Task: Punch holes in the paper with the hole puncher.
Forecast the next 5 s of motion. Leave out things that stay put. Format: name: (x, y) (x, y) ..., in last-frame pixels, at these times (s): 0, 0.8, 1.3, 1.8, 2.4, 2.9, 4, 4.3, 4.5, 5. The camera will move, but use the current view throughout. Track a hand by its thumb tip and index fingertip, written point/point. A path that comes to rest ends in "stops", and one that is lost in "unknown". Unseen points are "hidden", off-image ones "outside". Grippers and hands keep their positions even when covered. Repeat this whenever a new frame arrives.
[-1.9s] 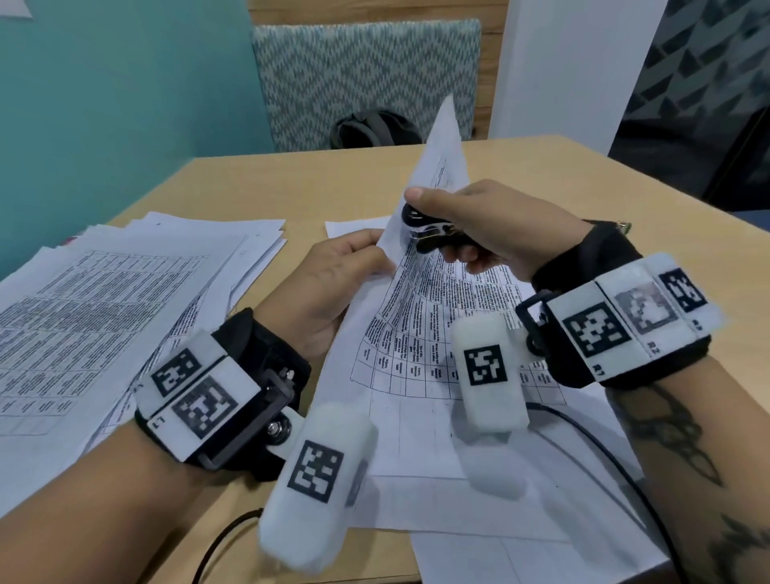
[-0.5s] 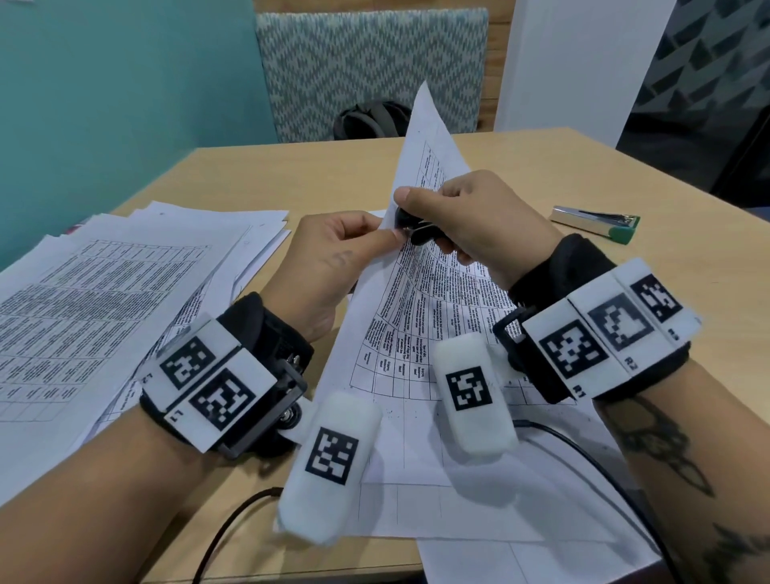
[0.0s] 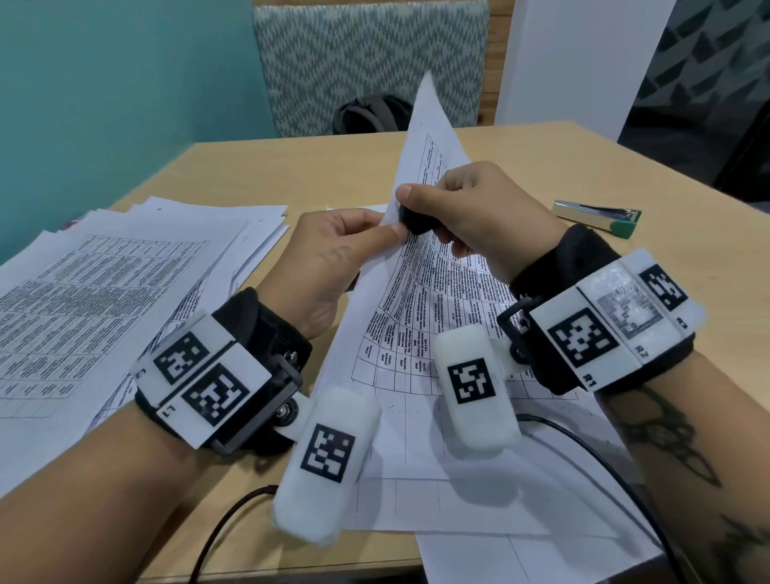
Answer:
small black hole puncher: (417, 219) (463, 218) (482, 204) (472, 217) (474, 218) (512, 62) (401, 201) (403, 209) (413, 201) (397, 210)
printed paper sheets: (433, 303) (415, 291) (163, 210) (81, 314) stops
printed paper sheets: (517, 559) (517, 559) (517, 559) (517, 559) (517, 559) (494, 252) (424, 260) (424, 263) (423, 259) (418, 271)
left hand: (402, 232)/(408, 233) (369, 216)/(351, 232) (64, 132)/(40, 156) (40, 244)/(9, 217) (388, 312)/(368, 306) (439, 170)/(421, 159) (382, 208)/(385, 191) (381, 209)/(387, 196) (383, 205)/(385, 193) (393, 222)/(386, 202)
right hand: (394, 187)/(417, 205) (445, 188)/(452, 225) (468, 166)/(464, 208) (457, 184)/(456, 221) (457, 182)/(463, 227) outside/(489, 67) (370, 165)/(407, 210) (374, 174)/(401, 208) (392, 166)/(395, 196) (374, 186)/(392, 193)

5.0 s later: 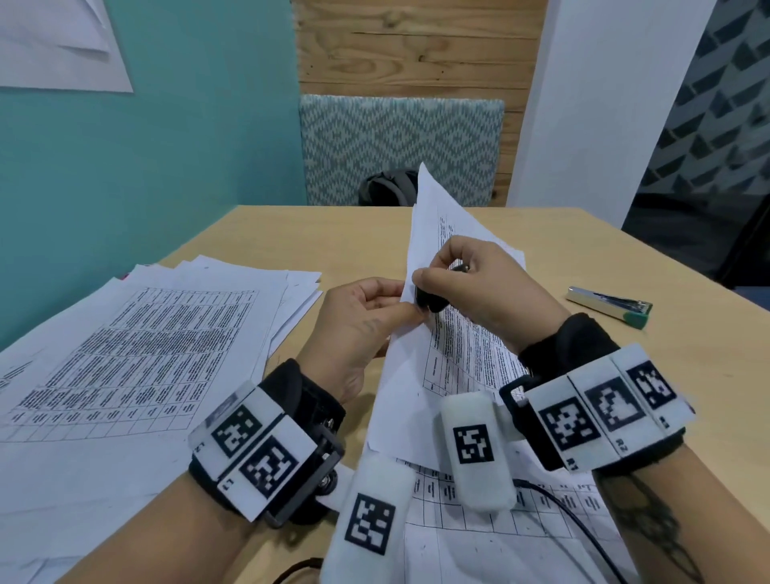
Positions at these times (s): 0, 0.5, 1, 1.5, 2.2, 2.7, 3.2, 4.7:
small black hole puncher: (432, 297) (436, 307) (481, 290) (438, 288) (442, 294) (440, 297) (479, 281) (455, 331)
printed paper sheets: (460, 367) (459, 369) (460, 367) (458, 366) (460, 365) (459, 366) (454, 365) (140, 360)
left hand: (428, 307)/(421, 288) (430, 312)/(426, 311) (410, 316)/(423, 299) (422, 305)/(438, 294) (433, 307)/(434, 300) (431, 293)/(420, 313) (398, 303)/(382, 317) (47, 318)/(53, 256)
right hand: (413, 275)/(429, 283) (424, 284)/(438, 290) (467, 267)/(486, 288) (417, 256)/(429, 289) (421, 274)/(440, 294) (423, 278)/(441, 292) (467, 253)/(464, 282) (437, 322)/(465, 332)

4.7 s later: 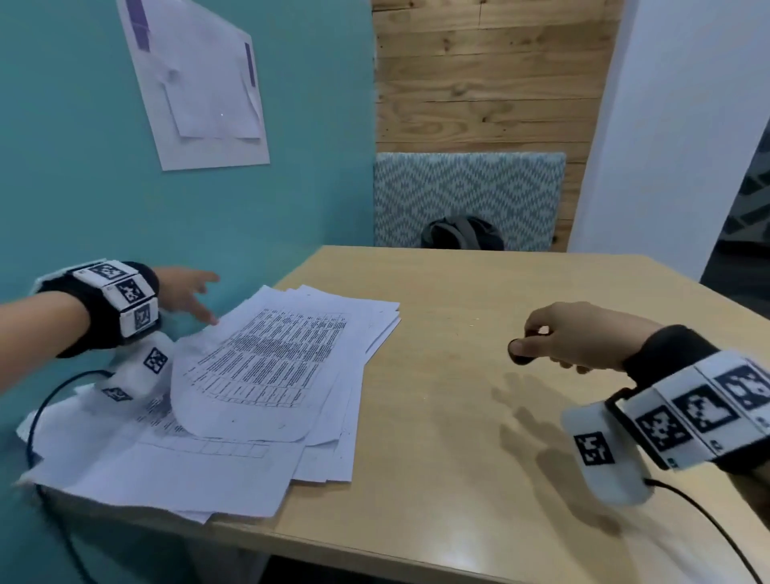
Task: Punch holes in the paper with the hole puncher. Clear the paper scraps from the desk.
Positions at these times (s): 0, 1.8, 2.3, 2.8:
left hand: (215, 322)/(218, 280) outside unknown
right hand: (508, 341)/(530, 353) outside unknown

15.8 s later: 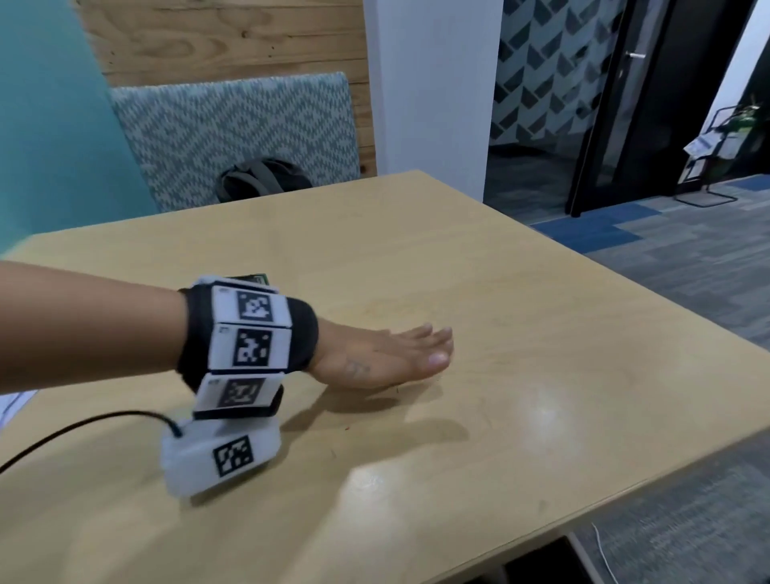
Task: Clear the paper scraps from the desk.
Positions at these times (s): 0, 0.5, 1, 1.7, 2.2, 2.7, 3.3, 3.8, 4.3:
tiny scraps: hidden hidden hidden hidden (469, 373) (462, 383) (454, 395) hidden hidden

